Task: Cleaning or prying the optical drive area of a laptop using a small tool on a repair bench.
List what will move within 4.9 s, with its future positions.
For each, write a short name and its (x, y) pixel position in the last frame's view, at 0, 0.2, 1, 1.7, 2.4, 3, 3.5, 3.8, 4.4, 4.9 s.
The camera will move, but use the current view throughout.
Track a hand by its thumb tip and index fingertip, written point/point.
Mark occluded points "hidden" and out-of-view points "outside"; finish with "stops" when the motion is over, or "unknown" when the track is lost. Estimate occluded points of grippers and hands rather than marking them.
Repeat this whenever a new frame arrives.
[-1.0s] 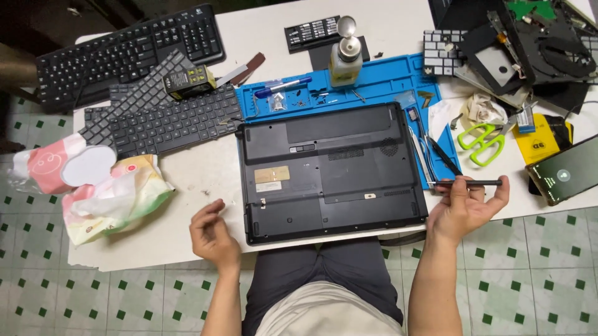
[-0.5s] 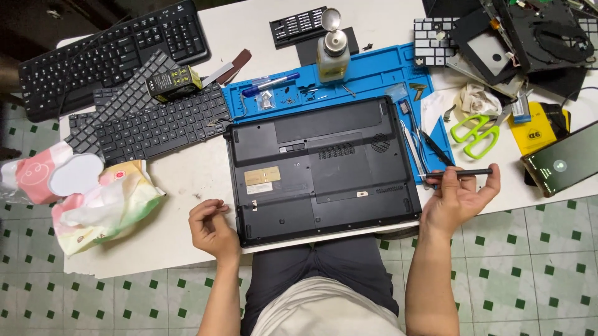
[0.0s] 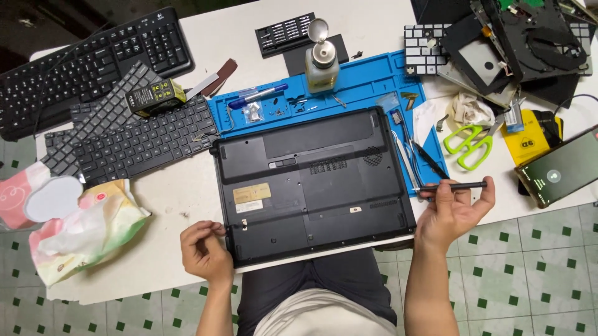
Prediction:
black precision screwdriver: (452, 187) (452, 187) (450, 186) (450, 186) (452, 185) (452, 186) (462, 195) (444, 206) (241, 208) (229, 218)
left hand: (207, 230)/(210, 232) (206, 231)/(210, 234) (204, 234)/(210, 240) (203, 235)/(209, 241) (205, 233)/(207, 239) (204, 238)/(207, 239) (204, 235)/(206, 241) (198, 237)/(206, 240) (197, 221)/(200, 220) (195, 218)/(197, 224)
right hand: (445, 183)/(488, 180) (446, 183)/(488, 180) (445, 183)/(486, 179) (444, 183)/(486, 178) (445, 183)/(488, 178) (444, 183)/(487, 178) (456, 189)/(503, 194) (437, 198)/(478, 210) (243, 210)/(249, 199) (231, 226)/(231, 205)

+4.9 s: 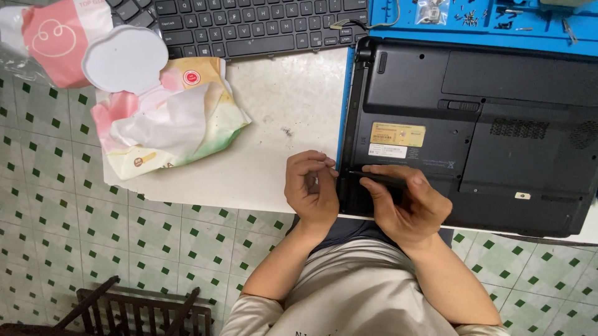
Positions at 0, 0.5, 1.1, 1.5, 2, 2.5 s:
black precision screwdriver: (385, 179) (371, 179) (367, 175) (372, 176) (371, 175) (363, 191)
left hand: (319, 158)/(326, 169) (318, 160)/(323, 171) (314, 165)/(317, 173) (304, 170)/(299, 181) (302, 173)/(291, 182) (301, 173)/(291, 181)
right hand: (369, 183)/(414, 172) (353, 180)/(380, 173) (351, 176)/(358, 166) (353, 177)/(372, 166) (355, 176)/(371, 165) (358, 188)/(344, 193)

